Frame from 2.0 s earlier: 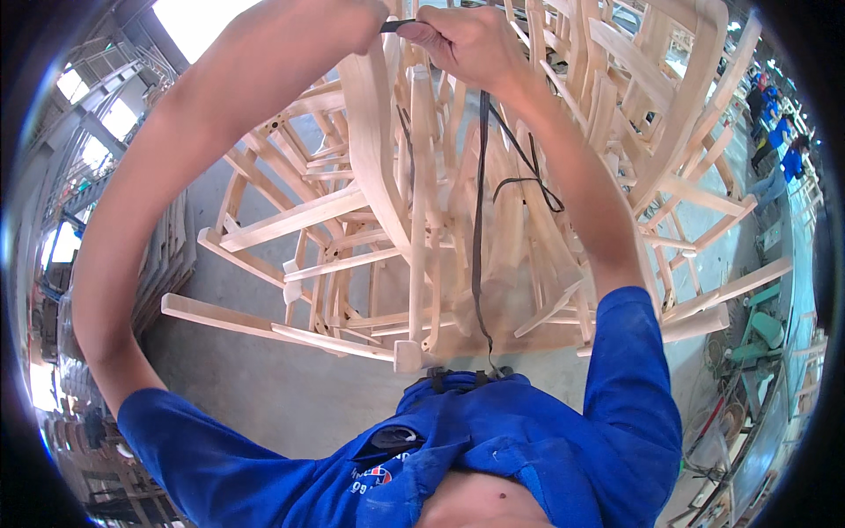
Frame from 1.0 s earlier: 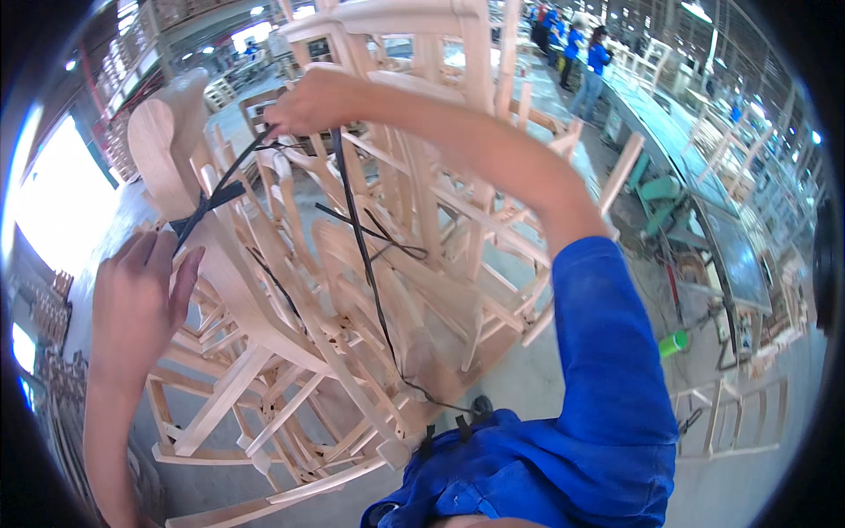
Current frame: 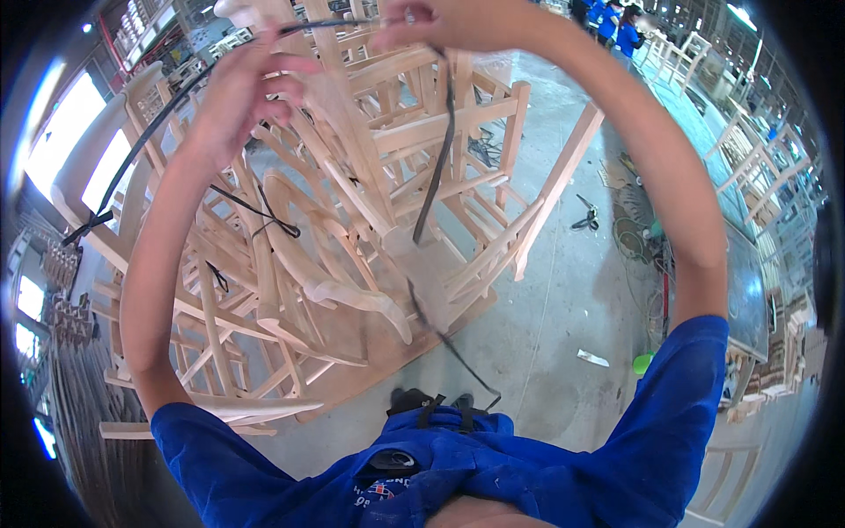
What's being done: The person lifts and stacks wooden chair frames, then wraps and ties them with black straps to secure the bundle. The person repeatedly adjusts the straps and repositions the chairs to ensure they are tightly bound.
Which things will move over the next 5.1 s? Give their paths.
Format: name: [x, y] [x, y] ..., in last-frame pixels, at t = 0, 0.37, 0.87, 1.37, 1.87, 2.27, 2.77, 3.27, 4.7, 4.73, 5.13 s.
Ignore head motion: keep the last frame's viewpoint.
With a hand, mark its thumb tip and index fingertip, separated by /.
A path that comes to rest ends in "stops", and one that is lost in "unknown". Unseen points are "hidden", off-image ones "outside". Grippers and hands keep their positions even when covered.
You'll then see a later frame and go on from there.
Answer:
long black rubber strap: [446, 92] [305, 123] [302, 166] [403, 57] outside [400, 33] [285, 33] [262, 31] [254, 24] [248, 22] [246, 45]
left hand: [266, 30]/[293, 54] [239, 39]/[252, 38] [221, 53]/[224, 56] [362, 6]/outside [457, 6]/outside [380, 22]/[367, 19] [273, 1]/[265, 5] [268, 20]/[254, 31] [273, 30]/[260, 33] [273, 27]/[260, 30] [259, 65]/[238, 69]
right hand: [381, 47]/[401, 37] [339, 28]/[354, 27] [301, 22]/[307, 25] unknown

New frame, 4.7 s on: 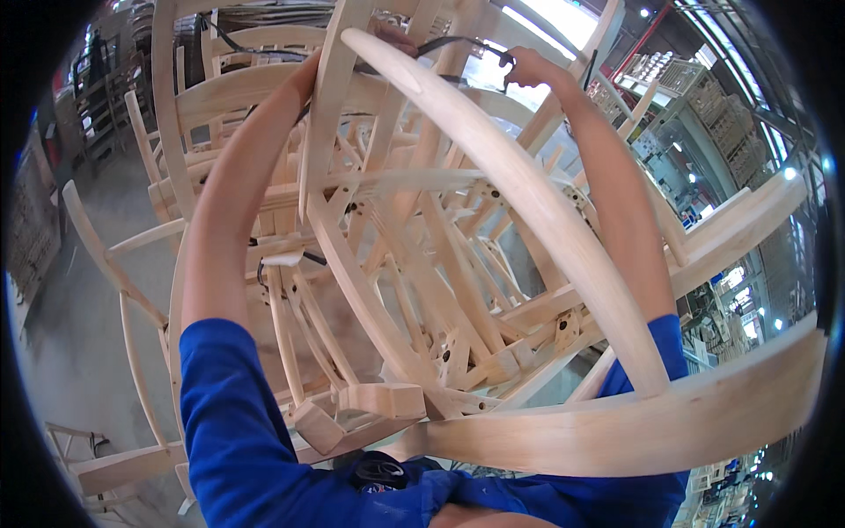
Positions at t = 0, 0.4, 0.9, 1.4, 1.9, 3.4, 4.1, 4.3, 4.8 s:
long black rubber strap: [452, 40] [447, 70] [435, 59] hidden hidden [493, 93] [450, 35] [463, 32] [464, 39]
left hand: [397, 53]/[401, 46] [345, 74]/[339, 56] outside [429, 224]/[388, 166] [630, 344]/[631, 334] [476, 92]/[462, 102] [440, 22]/[425, 23] [449, 16]/[420, 13] [485, 39]/[448, 34]
right hand: [506, 79]/[502, 64] [499, 84]/[492, 78] [526, 90]/[512, 74] [692, 325]/[692, 316] [646, 312]/[643, 313] [506, 191]/[504, 191] [456, 58]/[453, 57] [427, 24]/[423, 22] [432, 37]/[427, 25]

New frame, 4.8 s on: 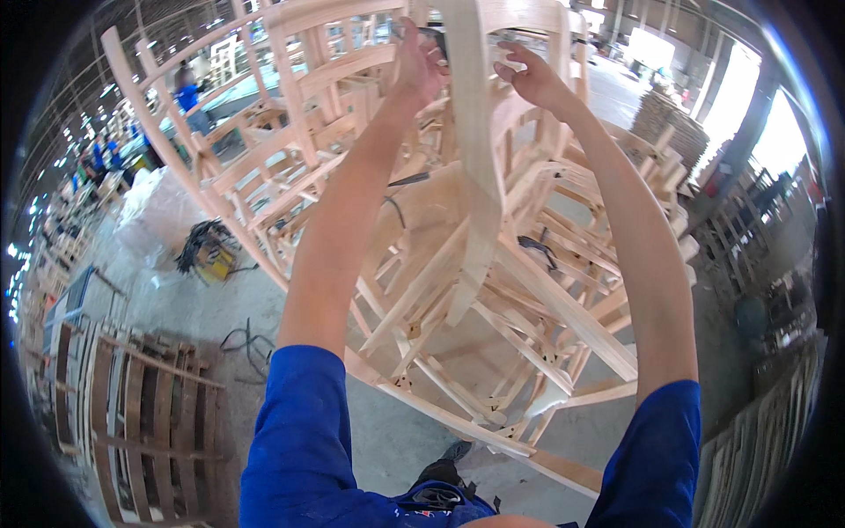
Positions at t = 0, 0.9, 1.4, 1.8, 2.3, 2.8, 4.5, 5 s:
long black rubber strap: [429, 34] [531, 59] [723, 220] [752, 242] [727, 188] [675, 125] [562, 35] [519, 28]
left hand: [399, 24]/[452, 35] [517, 44]/[489, 29] [663, 167]/[661, 120] [707, 152]/[705, 119] [662, 107]/[653, 97] [638, 94]/[628, 86] unknown
right hand: [494, 66]/[499, 43] [530, 84]/[532, 91] [753, 281]/[748, 270] [776, 255]/[779, 250] [742, 179]/[743, 176] [692, 125]/[693, 121] [555, 52]/[558, 42] [561, 63]/[559, 67]

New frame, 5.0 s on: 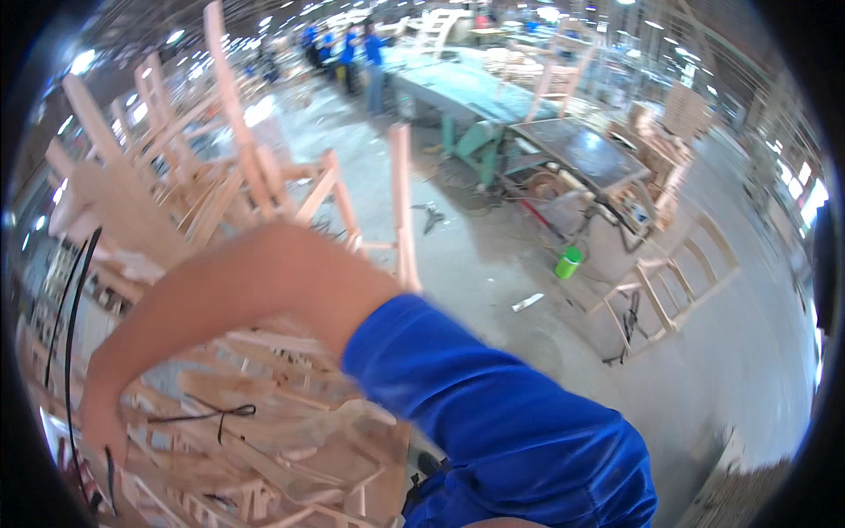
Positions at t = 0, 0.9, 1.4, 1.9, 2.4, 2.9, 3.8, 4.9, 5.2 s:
long black rubber strap: [71, 343] [146, 252] [163, 228] [169, 234] [145, 262] [124, 313] [118, 372] [259, 341] [232, 324]
right hand: [124, 469]/[118, 459] [153, 184]/[158, 204] [140, 174]/[141, 186] [203, 159]/[212, 157] [192, 300]/[157, 247] [128, 308]/[113, 293] [119, 339]/[116, 334] [164, 333]/[170, 326] [182, 325]/[175, 307]

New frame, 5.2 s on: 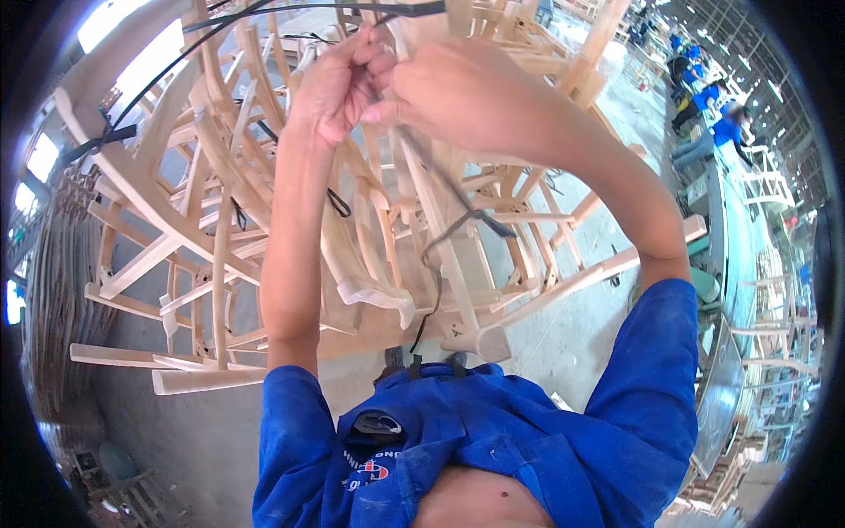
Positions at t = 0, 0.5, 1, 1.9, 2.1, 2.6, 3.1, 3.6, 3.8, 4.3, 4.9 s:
long black rubber strap: [429, 161] [324, 134] [320, 145] [406, 27] [400, 19] [369, 101] [377, 84] [367, 19] [359, 16] [269, 59] [302, 20]
left hand: [365, 36]/[373, 40] [308, 32]/[310, 36] [343, 18]/[346, 52] [397, 18]/[405, 12] [336, 35]/[341, 29] [374, 178]/[375, 170] [339, 49]/[339, 43] [351, 17]/[358, 12] [330, 2]/outside [273, 43]/[281, 36] [312, 50]/[315, 72]
right hand: [385, 106]/[400, 85] [321, 35]/[330, 29] [379, 40]/[361, 13] outside outside [360, 102]/[393, 102] [304, 68]/[307, 57] outside outside [281, 24]/[293, 24] [506, 265]/[518, 231]

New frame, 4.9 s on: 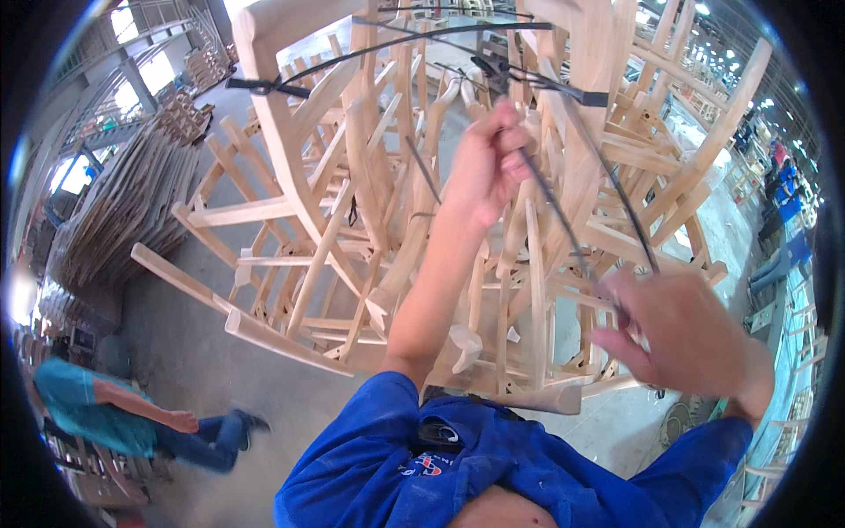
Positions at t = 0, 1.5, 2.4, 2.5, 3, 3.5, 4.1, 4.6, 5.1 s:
long black rubber strap: [515, 79] [583, 116] [554, 79] [561, 85] [560, 92] [535, 91] [535, 81] [591, 105] [590, 107]
left hand: [502, 102]/[504, 125] [589, 106]/[541, 76] [530, 77]/[525, 73] [529, 79]/[524, 74] [542, 84]/[525, 81] [499, 78]/[515, 83] [493, 52]/[498, 52] [501, 55]/[519, 57] [492, 49]/[504, 55]
right hand: [610, 336]/[626, 312] [618, 164]/[620, 146] [524, 43]/[518, 27] [530, 49]/[522, 32] [542, 65]/[545, 66] [516, 70]/[530, 58] [565, 105]/[604, 121] [677, 140]/[681, 161] [706, 183]/[695, 193]

